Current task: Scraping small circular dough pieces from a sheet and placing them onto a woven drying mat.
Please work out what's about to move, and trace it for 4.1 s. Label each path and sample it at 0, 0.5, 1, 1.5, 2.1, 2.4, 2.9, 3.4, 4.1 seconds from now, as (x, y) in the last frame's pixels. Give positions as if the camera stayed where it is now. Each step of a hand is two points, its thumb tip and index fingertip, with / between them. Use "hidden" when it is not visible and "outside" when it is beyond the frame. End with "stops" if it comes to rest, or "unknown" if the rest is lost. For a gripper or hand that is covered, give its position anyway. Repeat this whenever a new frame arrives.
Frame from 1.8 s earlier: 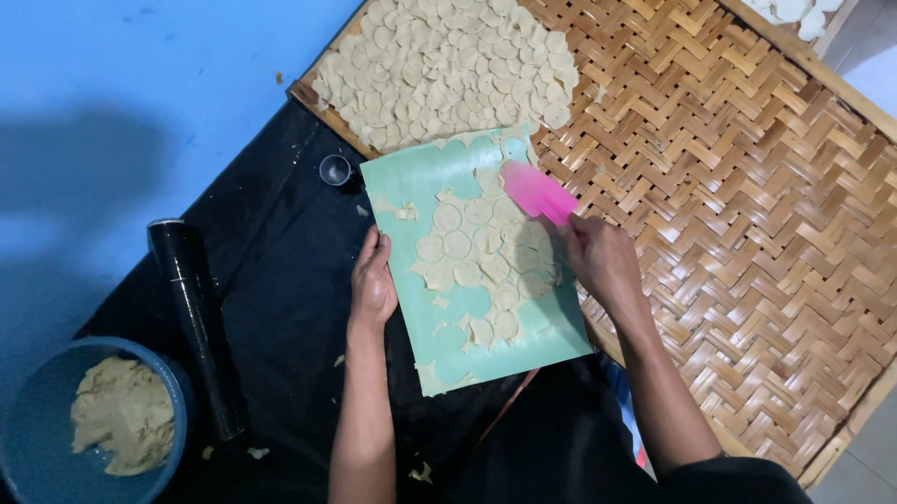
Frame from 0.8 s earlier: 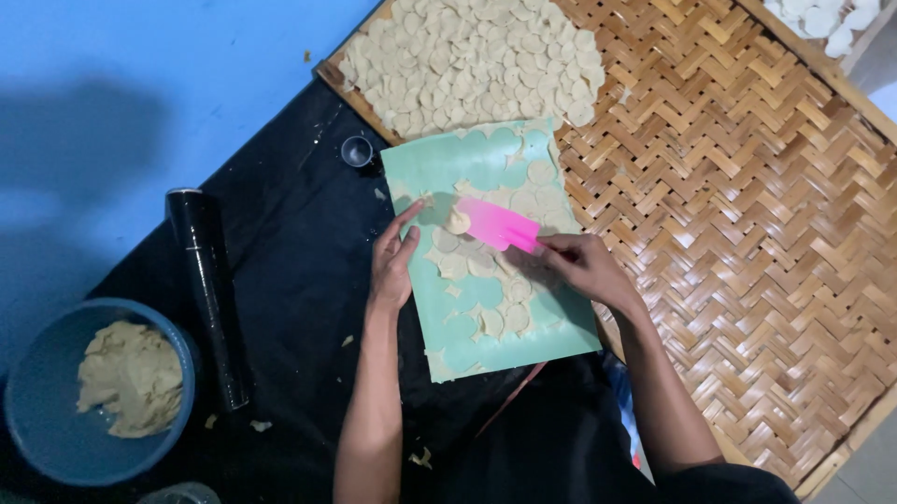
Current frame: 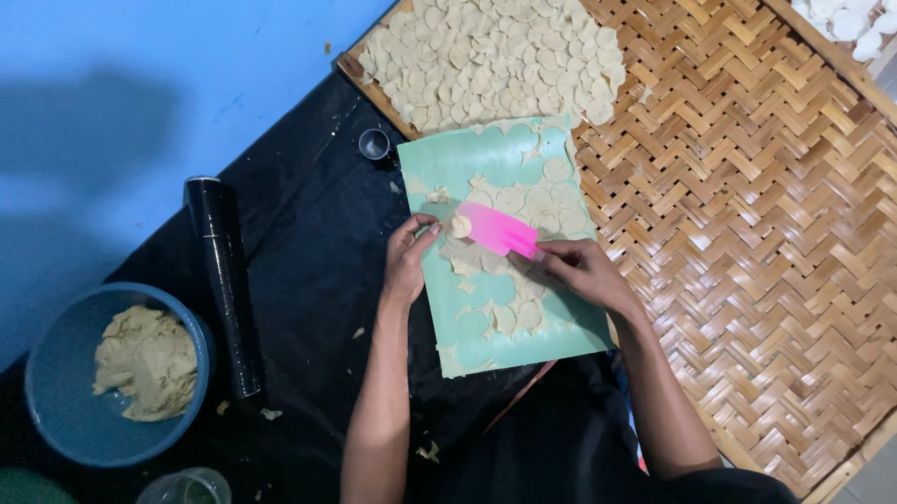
pink spatula: (500, 231) (574, 163) (645, 29) (635, 26) (592, 157) (609, 182) (587, 190) (664, 84) (666, 48)
round dough piece: (460, 224) (533, 138) (603, 12) (597, 26) hidden hidden hidden hidden hidden
round dough piece: (556, 169) (556, 169) (556, 169) (556, 169) (556, 169) (556, 169) (551, 170) (634, 53) (616, 39)
left hand: (436, 228)/(439, 225) (437, 226)/(431, 221) (431, 223)/(438, 216) (431, 225)/(434, 219) (426, 216)/(432, 215) stops
right hand: (544, 259)/(534, 250) (595, 204)/(597, 196) (660, 66)/(663, 66) (664, 76)/(660, 31) (616, 203)/(619, 185) (627, 225)/(634, 211) (614, 228)/(619, 216) (670, 133)/(679, 121) (675, 94)/(684, 71)

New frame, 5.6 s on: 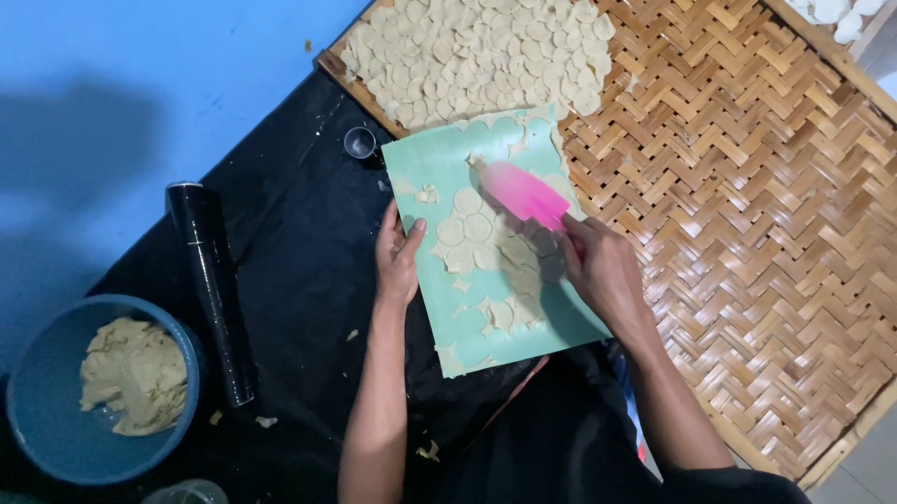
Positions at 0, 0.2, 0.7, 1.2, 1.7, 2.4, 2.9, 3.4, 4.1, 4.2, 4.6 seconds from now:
pink spatula: (530, 197) (527, 202) (520, 206) (521, 197) (557, 172) (629, 5) (604, 1) (597, 60) (549, 189) (550, 188) (579, 164)
round dough piece: (468, 202) (468, 202) (468, 200) (472, 176) (511, 145) outside outside hidden hidden hidden hidden
left hand: (424, 221)/(410, 190) (425, 221)/(410, 190) (426, 222)/(412, 189) (428, 222)/(402, 205) (425, 220)/(420, 216) (419, 218)/(418, 214) (419, 221)/(415, 221) (415, 212)/(413, 200) (419, 217)/(410, 198) (419, 216)/(411, 196) (413, 215)/(394, 186)
right hand: (562, 236)/(565, 219) (557, 242)/(558, 228) (553, 237)/(555, 225) (553, 234)/(552, 223) (580, 214)/(577, 207) (645, 41)/(648, 43) (631, 27)/(628, 9) (623, 112)/(627, 94) (582, 223)/(583, 208) (582, 220)/(582, 207) (598, 208)/(603, 196)

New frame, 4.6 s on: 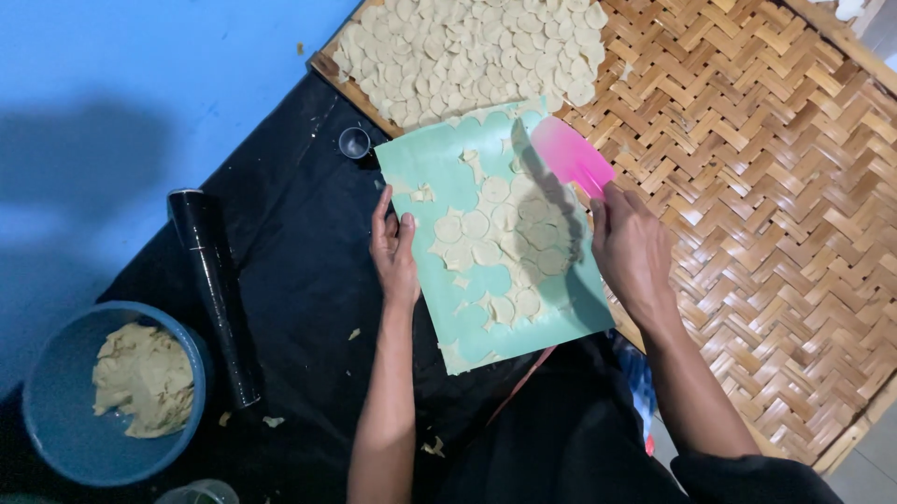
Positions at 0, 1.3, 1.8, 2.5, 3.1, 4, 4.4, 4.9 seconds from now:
pink spatula: (575, 158) (563, 168) (532, 162) outside outside outside outside (559, 194)
round dough piece: (495, 189) (522, 144) (483, 148) outside outside outside hidden hidden
right hand: (596, 203)/(600, 190) (590, 207)/(587, 202) (564, 193)/(563, 191) (658, 23)/(667, 13) (646, 29)/(655, 5) (641, 43)/(651, 2) (647, 39)/(648, 34) (597, 229)/(600, 212)

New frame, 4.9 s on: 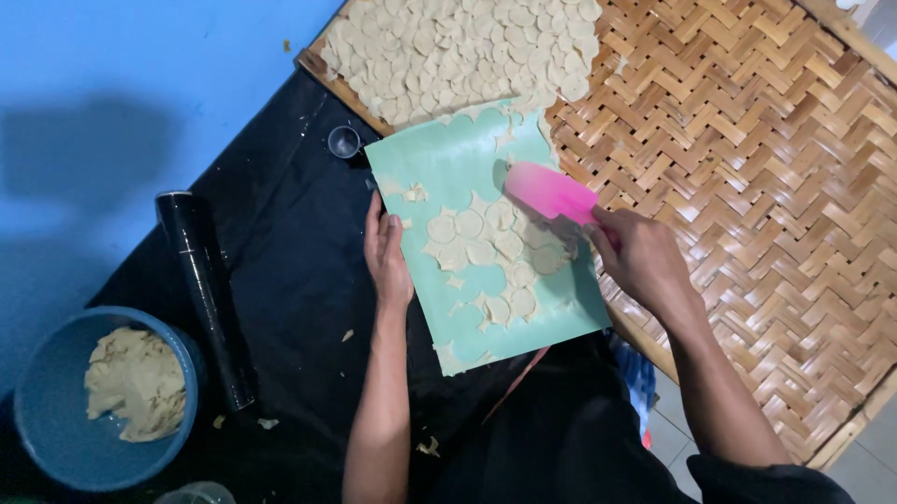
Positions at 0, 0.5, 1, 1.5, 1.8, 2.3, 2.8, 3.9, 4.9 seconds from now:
pink spatula: (554, 193) (525, 222) (516, 227) (527, 219) (599, 57) outside outside (509, 182) (510, 223)
round dough piece: (468, 224) (468, 224) (469, 227) (479, 208) (549, 34) outside outside hidden hidden
right hand: (592, 228)/(596, 211) (562, 253)/(563, 239) (552, 256)/(557, 253) (571, 253)/(565, 239) (624, 107)/(629, 99) outside/(642, 1) (654, 16)/outside (542, 224)/(542, 206) (548, 255)/(549, 239)

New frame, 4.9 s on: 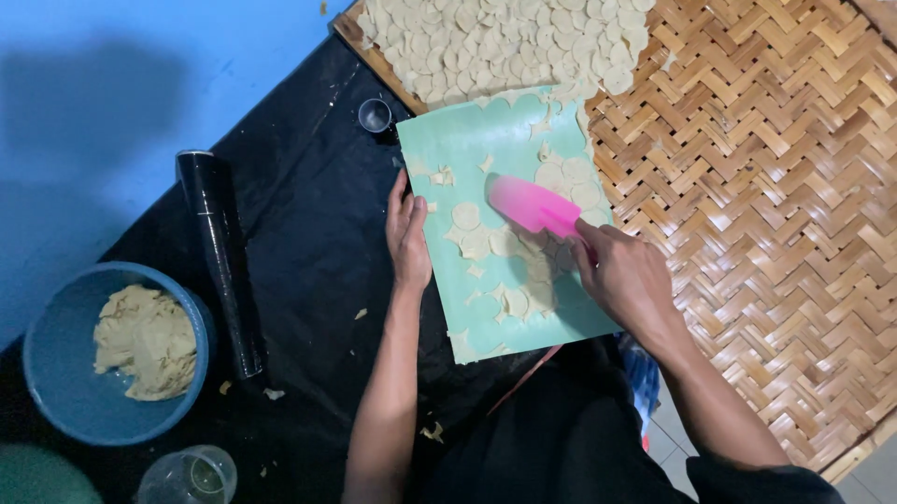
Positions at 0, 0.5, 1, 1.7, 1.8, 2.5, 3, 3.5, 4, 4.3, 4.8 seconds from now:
pink spatula: (538, 207) (511, 218) (639, 24) outside outside (603, 152) (606, 169) (605, 159) (601, 124) (641, 170) (635, 173)
round dough piece: (467, 216) (463, 214) (589, 1) outside outside hidden hidden hidden hidden hidden hidden
left hand: (421, 200)/(408, 169) (421, 200)/(408, 169) (422, 198)/(410, 168) (426, 194)/(414, 167) (425, 194)/(414, 167) (436, 213)/(422, 163) (446, 219)/(447, 184) stops
right hand: (574, 243)/(576, 227) (555, 245)/(553, 233) (657, 69)/(670, 59) outside outside (631, 202)/(643, 185) (628, 216)/(634, 199) (630, 202)/(635, 184) (625, 175)/(633, 154) (662, 214)/(675, 202) (656, 212)/(663, 213)

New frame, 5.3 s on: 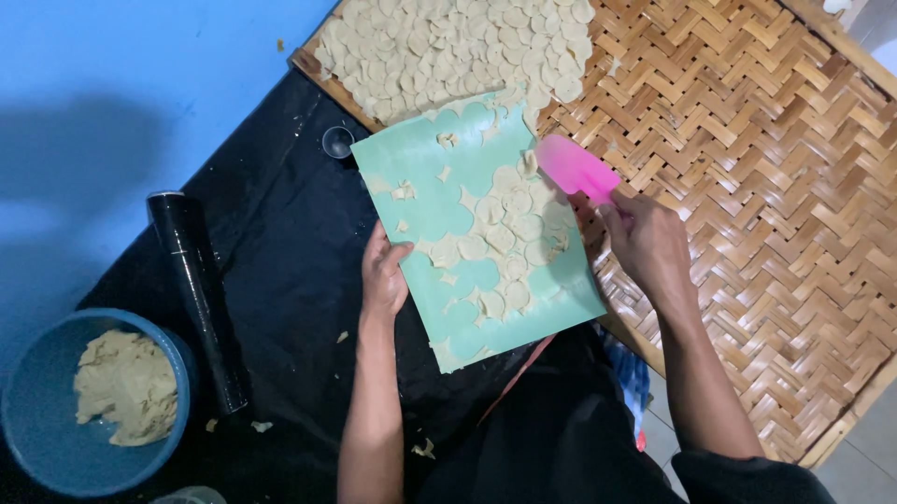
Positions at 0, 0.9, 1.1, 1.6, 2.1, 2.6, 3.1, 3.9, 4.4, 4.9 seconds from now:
pink spatula: (579, 169) (577, 172) (589, 171) (574, 182) (589, 132) (635, 43) (644, 21) outside outside (614, 5)
round dough piece: (528, 162) (524, 163) (529, 167) (530, 166) (548, 102) (595, 24) (601, 7) hidden hidden hidden
right hand: (604, 211)/(611, 198) (607, 211)/(616, 199) (616, 210)/(627, 199) (602, 213)/(607, 203) (616, 175)/(616, 167) (650, 78)/(654, 76) (642, 70)/(659, 79) (594, 9)/(608, 8) (655, 8)/outside (601, 24)/(616, 24)

